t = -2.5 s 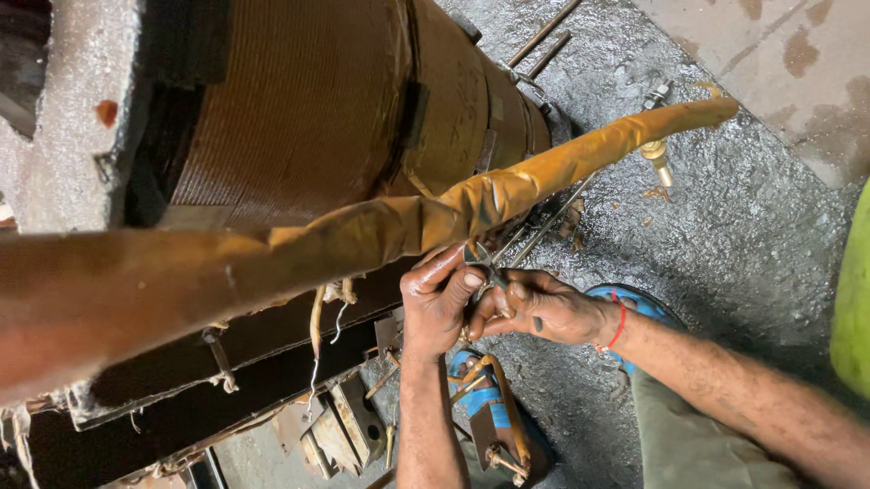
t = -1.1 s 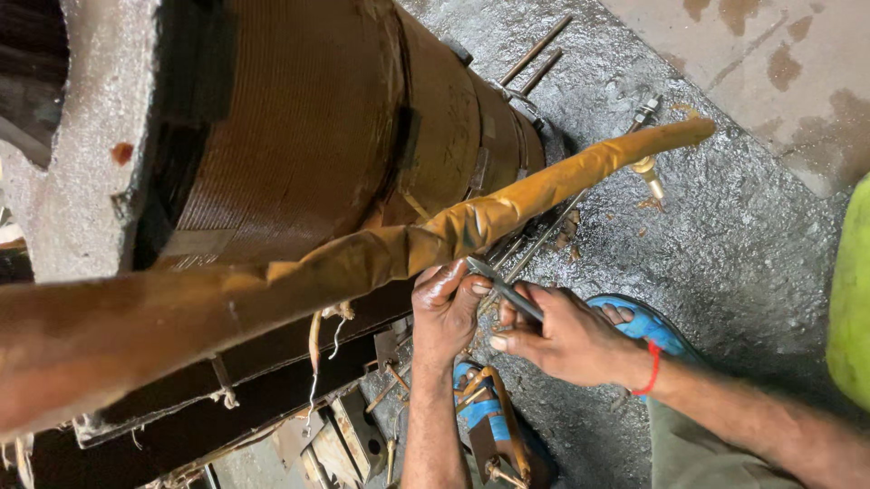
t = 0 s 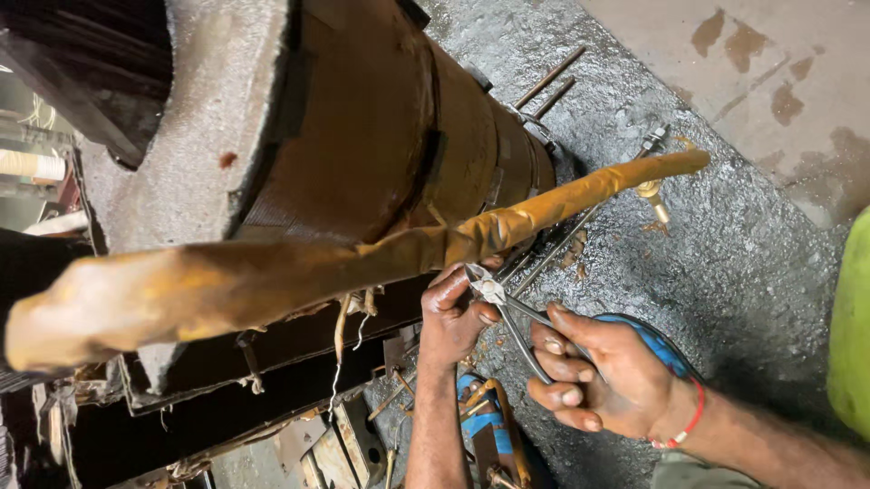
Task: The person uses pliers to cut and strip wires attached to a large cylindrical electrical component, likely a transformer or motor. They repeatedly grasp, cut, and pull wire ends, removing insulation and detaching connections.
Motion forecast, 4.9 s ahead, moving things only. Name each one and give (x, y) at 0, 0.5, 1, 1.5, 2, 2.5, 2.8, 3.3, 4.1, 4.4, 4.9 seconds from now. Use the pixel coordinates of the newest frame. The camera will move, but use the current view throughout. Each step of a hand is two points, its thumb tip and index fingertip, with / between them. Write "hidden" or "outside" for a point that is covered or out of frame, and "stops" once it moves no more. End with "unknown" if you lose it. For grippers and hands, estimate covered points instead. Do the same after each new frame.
metal cutting pliers: (517, 319) (489, 327) (543, 377) (560, 328) (568, 320) (558, 374) stops
paper-wrapped lead wire: (439, 219) (491, 214) (477, 211) (492, 211) (489, 223) (494, 220) (495, 220) (496, 214) (500, 216) (507, 213) (495, 217)
left hand: (498, 311)/(493, 273) (510, 298)/(490, 263) (480, 268)/(472, 254) (500, 265)/(492, 249) (491, 263)/(478, 251) (499, 267)/(487, 243) (488, 275)/(476, 260) (490, 269)/(484, 253) (484, 284)/(466, 268) (481, 287)/(461, 268) (474, 278)/(455, 268)
right hand: (561, 309)/(563, 354) (585, 313)/(582, 346) (655, 343)/(676, 373) (638, 311)/(636, 313) (639, 313)/(646, 318) (615, 332)/(628, 313) (511, 247)/(512, 234) (519, 232)/(520, 231) (533, 236)/(527, 229) (536, 225)/(532, 222) (506, 250)/(511, 242)

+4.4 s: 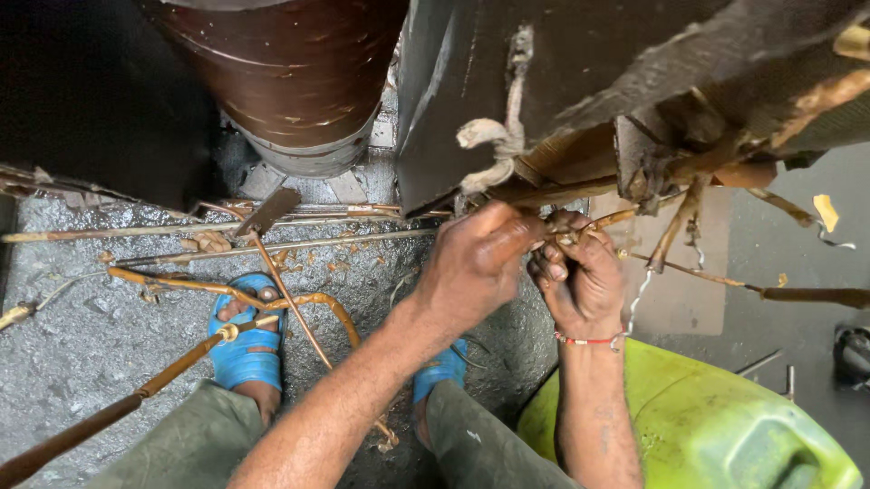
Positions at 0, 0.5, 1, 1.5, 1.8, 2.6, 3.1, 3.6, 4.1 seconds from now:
paper-wrapped lead wire: (609, 220) (608, 215) (599, 213) (601, 212) (598, 213) stops
left hand: (520, 246)/(546, 222) (522, 234)/(536, 215) (525, 239)/(555, 210) (529, 254)/(560, 232) (521, 239)/(544, 217) (525, 238)/(550, 227) (518, 232)/(542, 207) (529, 237)/(573, 207) (528, 259)/(540, 249)
right hand: (576, 238)/(565, 231) (550, 236)/(546, 231) (552, 229)/(548, 226) (562, 259)/(566, 234) (559, 236)/(558, 231) (544, 244)/(564, 233) (555, 238)/(551, 231) (560, 222)/(558, 222) (551, 255)/(562, 237)

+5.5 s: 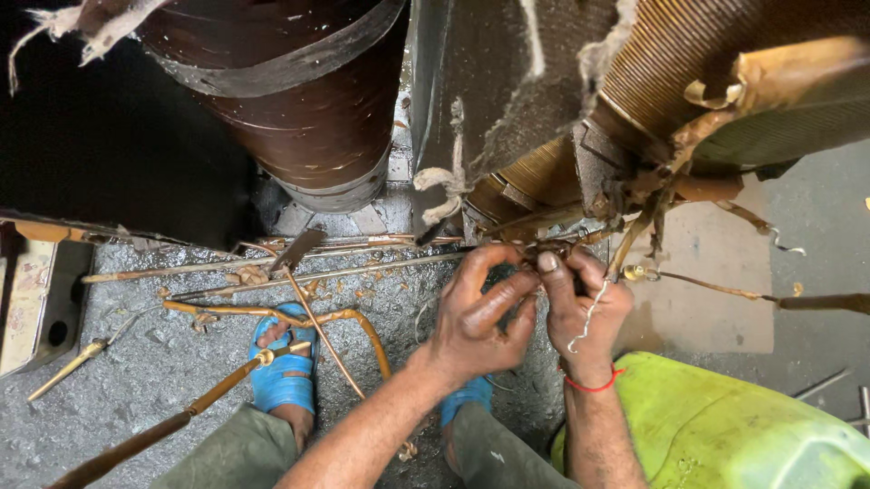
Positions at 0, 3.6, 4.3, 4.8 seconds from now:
paper-wrapped lead wire: (593, 238) hidden (629, 173) (628, 184)
left hand: (523, 299)/(530, 275) (556, 199)/(569, 159) (571, 205)/(591, 172) (578, 217)/(596, 191)
right hand: (548, 260)/(549, 258) (574, 175)/(569, 171) (584, 210)/(590, 202) (637, 225)/(654, 230)

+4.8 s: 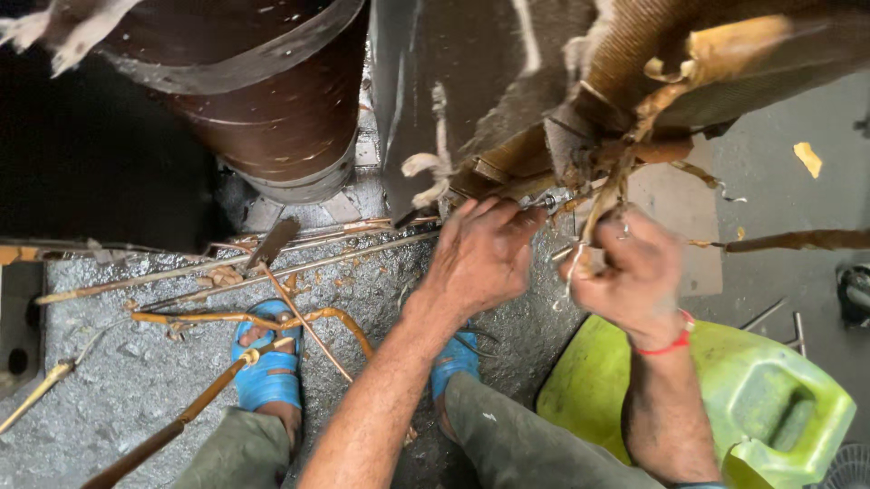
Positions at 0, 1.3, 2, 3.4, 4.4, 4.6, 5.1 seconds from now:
metal cutting pliers: hidden (441, 334) (506, 311) (512, 311) (525, 305) (532, 289) (521, 318)
paper-wrapped lead wire: (574, 202) (541, 209) (526, 196) (531, 197) (532, 203) (538, 207) (531, 208)
left hand: (522, 246)/(539, 213) (551, 228)/(513, 247) (507, 238)/(509, 231) (519, 245)/(521, 242) (516, 249)/(519, 240) (525, 246)/(514, 249) (499, 247)/(502, 242)
right hand: (590, 248)/(609, 253) (462, 369)/(463, 344) (520, 318)/(504, 338) (531, 314)/(527, 341) (529, 354)/(518, 337) (530, 314)/(539, 312) (547, 341)/(535, 361)

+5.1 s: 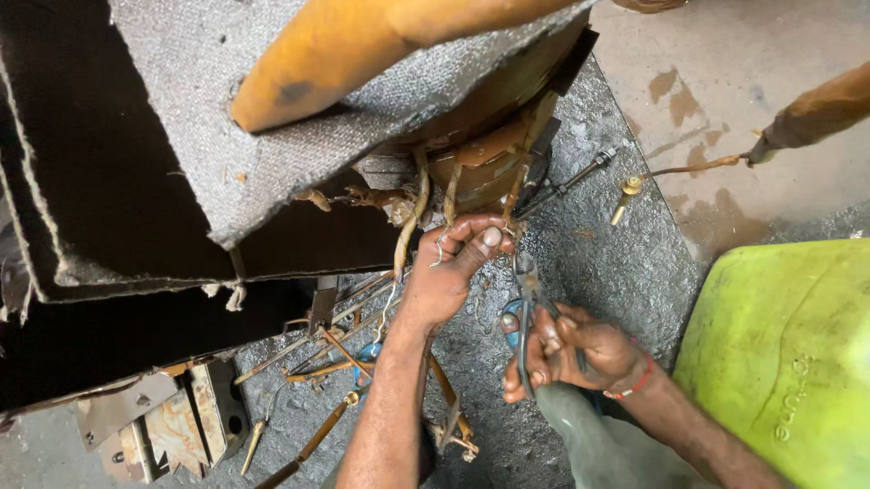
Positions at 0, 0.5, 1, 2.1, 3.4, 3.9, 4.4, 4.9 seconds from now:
metal cutting pliers: (534, 306) (537, 297) (548, 294) (528, 302) (573, 291) (519, 305) (523, 287) (597, 272)
paper-wrapped lead wire: (517, 187) (519, 193) (522, 194) (522, 198) (536, 186) (543, 197) (550, 196) (555, 193)
left hand: (493, 241)/(503, 231) (501, 254)/(508, 232) (508, 251)/(508, 228) (519, 277)/(510, 234) (531, 310)/(511, 240) (518, 287)/(515, 245) (515, 283)/(519, 257) (523, 278)/(534, 246)
right hand: (570, 322)/(560, 348) (566, 311)/(553, 339) (584, 308)/(579, 336) (570, 323)/(568, 347) (595, 351)/(607, 365) (536, 355)/(552, 360) (524, 335)/(539, 340) (619, 329)/(655, 336)

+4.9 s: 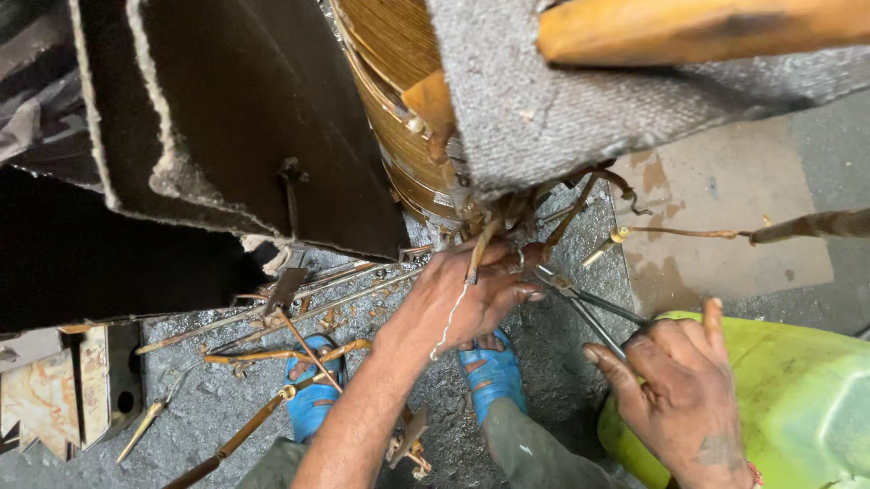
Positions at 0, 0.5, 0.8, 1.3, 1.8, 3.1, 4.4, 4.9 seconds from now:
metal cutting pliers: (585, 303) (531, 345) (512, 319) (512, 309) (591, 311) (515, 321) (557, 316) (596, 364)
paper-wrapped lead wire: (567, 220) (553, 217) (552, 219) (552, 223) (564, 226) (539, 226) (611, 183) (611, 183)
left hand: (520, 296)/(535, 267) (520, 328)/(527, 264) (511, 302)/(523, 274) (510, 294)/(517, 265) (531, 307)/(532, 288) (521, 312)/(524, 273) (504, 253)/(495, 231) (512, 250)/(500, 244)
right hand: (598, 360)/(631, 371) (564, 367)/(561, 390) (527, 343)/(503, 359) (522, 328)/(516, 343) (609, 370)/(638, 384) (545, 312)/(538, 353) (571, 338)/(565, 342) (601, 382)/(616, 394)

